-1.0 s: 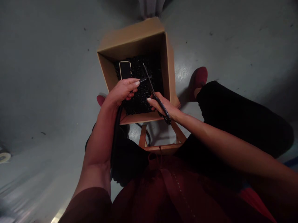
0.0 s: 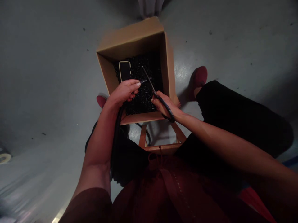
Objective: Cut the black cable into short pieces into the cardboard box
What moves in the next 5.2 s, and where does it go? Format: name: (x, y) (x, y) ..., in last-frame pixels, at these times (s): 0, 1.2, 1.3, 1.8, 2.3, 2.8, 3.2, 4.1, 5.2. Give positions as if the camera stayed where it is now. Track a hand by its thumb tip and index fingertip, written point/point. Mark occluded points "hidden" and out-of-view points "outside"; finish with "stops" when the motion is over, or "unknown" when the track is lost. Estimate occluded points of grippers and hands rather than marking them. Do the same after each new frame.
large black-handled scissors: hidden (167, 80) (168, 78) (173, 74) (171, 77) (167, 81) (157, 94) (154, 94) (157, 94)
long black ribbed cable: (142, 82) (149, 94) (150, 93) (148, 90) (149, 89) (137, 80) (134, 75) (140, 79) (139, 81)
left hand: (141, 85)/(142, 87) (150, 99)/(152, 95) (150, 100)/(153, 94) (147, 96)/(150, 90) (146, 93)/(149, 92) (135, 83)/(138, 81) (131, 79)/(134, 78) (138, 83)/(141, 83) (138, 85)/(141, 85)

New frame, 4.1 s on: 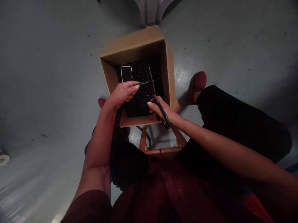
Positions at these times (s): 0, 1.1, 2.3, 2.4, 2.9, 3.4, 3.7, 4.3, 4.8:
right hand: (147, 103)/(151, 103) (152, 102)/(155, 104) (148, 104)/(151, 104) (147, 104)/(151, 104) (148, 103)/(151, 103) (150, 103)/(154, 104) (151, 104)/(154, 104) (153, 104)/(154, 105) (152, 100)/(155, 103)

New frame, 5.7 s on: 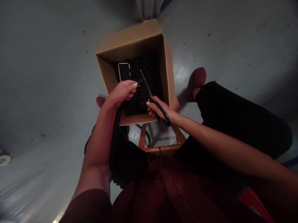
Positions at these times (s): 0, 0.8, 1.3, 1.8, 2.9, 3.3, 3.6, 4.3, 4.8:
large black-handled scissors: (152, 98) (151, 96) (153, 97) (153, 98) (165, 85) (170, 78) (168, 80) (155, 94) (152, 95)
long black ribbed cable: (139, 82) (142, 84) (143, 86) (142, 87) (150, 93) (150, 92) (148, 92) (135, 78) (138, 79)
left hand: (139, 85)/(136, 89) (143, 87)/(140, 92) (144, 88)/(142, 93) (143, 89)/(139, 94) (150, 98)/(153, 89) (149, 100)/(153, 93) (146, 96)/(151, 93) (135, 82)/(136, 80) (138, 82)/(140, 82)
right hand: (146, 103)/(149, 104) (145, 103)/(148, 101) (148, 103)/(151, 103) (150, 104)/(152, 105) (150, 91)/(156, 87) (160, 87)/(163, 82) (157, 89)/(162, 84) (148, 101)/(151, 99) (145, 104)/(149, 100)

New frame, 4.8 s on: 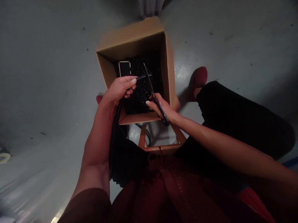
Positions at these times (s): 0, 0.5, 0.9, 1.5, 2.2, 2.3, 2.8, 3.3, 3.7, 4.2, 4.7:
long black ribbed cable: (139, 77) (142, 81) (142, 83) (140, 82) (136, 77) (137, 77) (140, 80) (142, 81) stops
left hand: (139, 80)/(141, 81) (141, 86)/(144, 86) (141, 86)/(144, 86) (139, 87)/(142, 86) (137, 80)/(138, 81) (138, 81)/(138, 81) (142, 82)/(142, 84) (143, 85)/(144, 87) (144, 87)/(145, 90) (145, 86)/(144, 89) (142, 88)/(143, 89)

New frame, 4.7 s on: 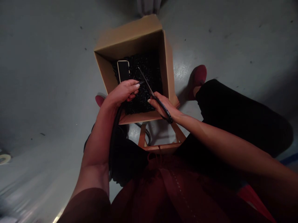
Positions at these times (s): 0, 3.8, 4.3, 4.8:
large black-handled scissors: (152, 94) hidden (112, 196) (165, 170)
long black ribbed cable: (141, 82) (87, 182) outside (71, 216)
left hand: (141, 87)/(142, 88) (82, 188)/(93, 186) unknown

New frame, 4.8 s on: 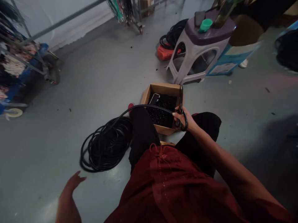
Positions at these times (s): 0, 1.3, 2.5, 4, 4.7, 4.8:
large black-handled scissors: (181, 110) (185, 101) (175, 90) (180, 89) (175, 95) (175, 94)
long black ribbed cable: (116, 127) (173, 109) (164, 80) (169, 80) (168, 83) (169, 84)
right hand: (172, 113)/(176, 109) (178, 106)/(180, 102) (173, 90)/(173, 94) (178, 88)/(176, 93) (171, 96)/(171, 96) (171, 96)/(171, 96)

